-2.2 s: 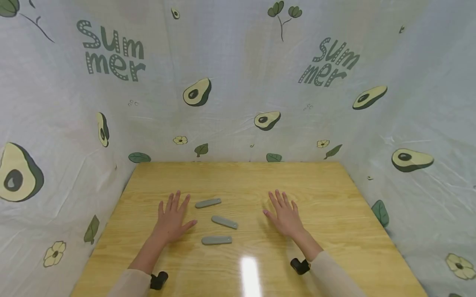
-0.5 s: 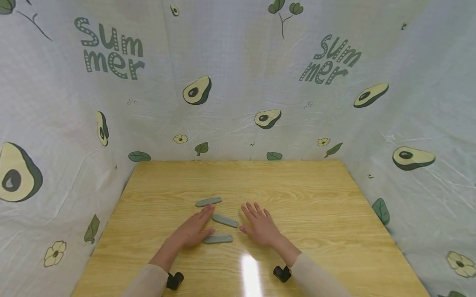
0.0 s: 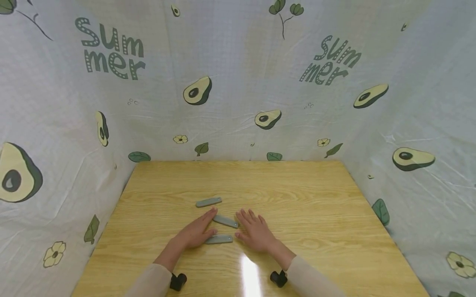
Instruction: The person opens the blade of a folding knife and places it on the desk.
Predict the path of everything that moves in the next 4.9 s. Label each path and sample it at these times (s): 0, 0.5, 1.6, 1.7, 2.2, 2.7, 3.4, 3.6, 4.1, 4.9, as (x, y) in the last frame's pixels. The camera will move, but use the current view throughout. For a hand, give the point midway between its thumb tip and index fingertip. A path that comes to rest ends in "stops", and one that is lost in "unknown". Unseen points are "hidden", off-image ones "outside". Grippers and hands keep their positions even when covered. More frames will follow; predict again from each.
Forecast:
gray-green folding knife: (225, 221) (225, 221) (226, 223) (226, 223) (225, 222) (225, 221) (226, 214) (227, 214) (227, 212) (228, 209)
left hand: (216, 223) (215, 225) (216, 224) (217, 224) (217, 225) (216, 224) (218, 218) (218, 218) (219, 216) (218, 211)
right hand: (237, 226) (236, 228) (236, 227) (236, 227) (236, 226) (235, 226) (236, 218) (236, 218) (236, 213) (235, 211)

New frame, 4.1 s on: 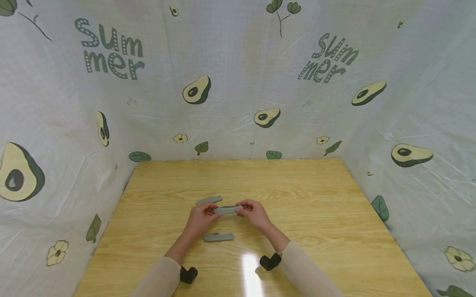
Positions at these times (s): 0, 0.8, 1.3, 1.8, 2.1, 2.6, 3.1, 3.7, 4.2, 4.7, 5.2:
gray-green folding knife: (228, 210) (228, 207) (228, 211) (227, 213) (229, 212) (230, 211) (229, 212) (230, 218) (232, 221) (233, 222) (229, 219)
right hand: (236, 210) (235, 209) (233, 211) (234, 213) (235, 211) (237, 208) (236, 209) (227, 216) (230, 212) (241, 205) (254, 210)

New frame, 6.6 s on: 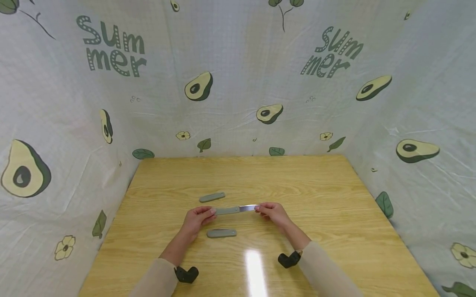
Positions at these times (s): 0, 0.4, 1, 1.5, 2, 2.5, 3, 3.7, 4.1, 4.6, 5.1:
left hand: (215, 213) (214, 214) (215, 215) (216, 216) (216, 216) (215, 216) (214, 216) (209, 219) (213, 226) (211, 236) (213, 237)
right hand: (256, 210) (257, 210) (258, 213) (259, 213) (260, 212) (259, 214) (260, 214) (252, 214) (242, 225) (235, 229) (233, 236)

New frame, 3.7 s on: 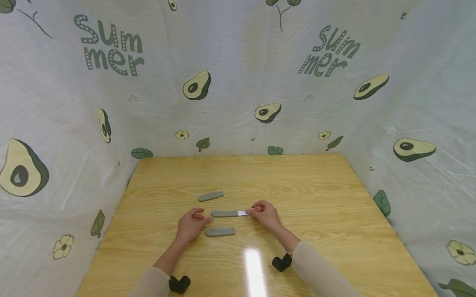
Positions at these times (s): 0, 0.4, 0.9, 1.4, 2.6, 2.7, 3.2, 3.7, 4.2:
left hand: (207, 218) (211, 225) (209, 235) (212, 235) (214, 237) (215, 234) (216, 226) (219, 228) (221, 229)
right hand: (250, 213) (240, 224) (234, 228) (231, 235) (234, 239) (234, 237) (235, 229) stops

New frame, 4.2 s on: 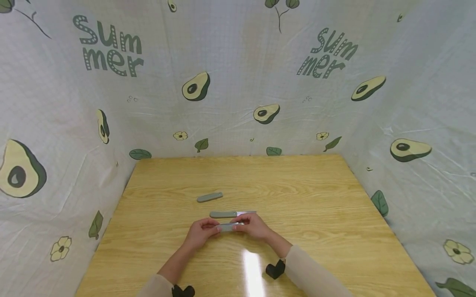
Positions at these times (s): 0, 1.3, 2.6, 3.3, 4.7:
gray-green folding knife: (228, 228) (233, 233) (236, 236) (230, 233) (232, 224)
right hand: (232, 229) (231, 229) (242, 214) (255, 222) (259, 221)

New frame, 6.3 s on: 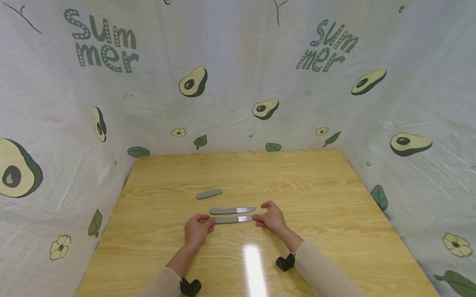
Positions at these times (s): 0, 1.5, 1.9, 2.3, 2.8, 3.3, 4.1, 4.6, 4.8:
gray-green folding knife: (209, 194) (209, 194) (209, 194) (209, 194) (209, 197) (212, 199) (221, 202) (223, 204) (224, 205)
left hand: (212, 222) (191, 201) (195, 201) (198, 199) (197, 200) (203, 202) (215, 203) (217, 204) (219, 205)
right hand: (258, 214) (222, 191) (219, 192) (219, 192) (222, 192) (221, 198) (224, 202) stops

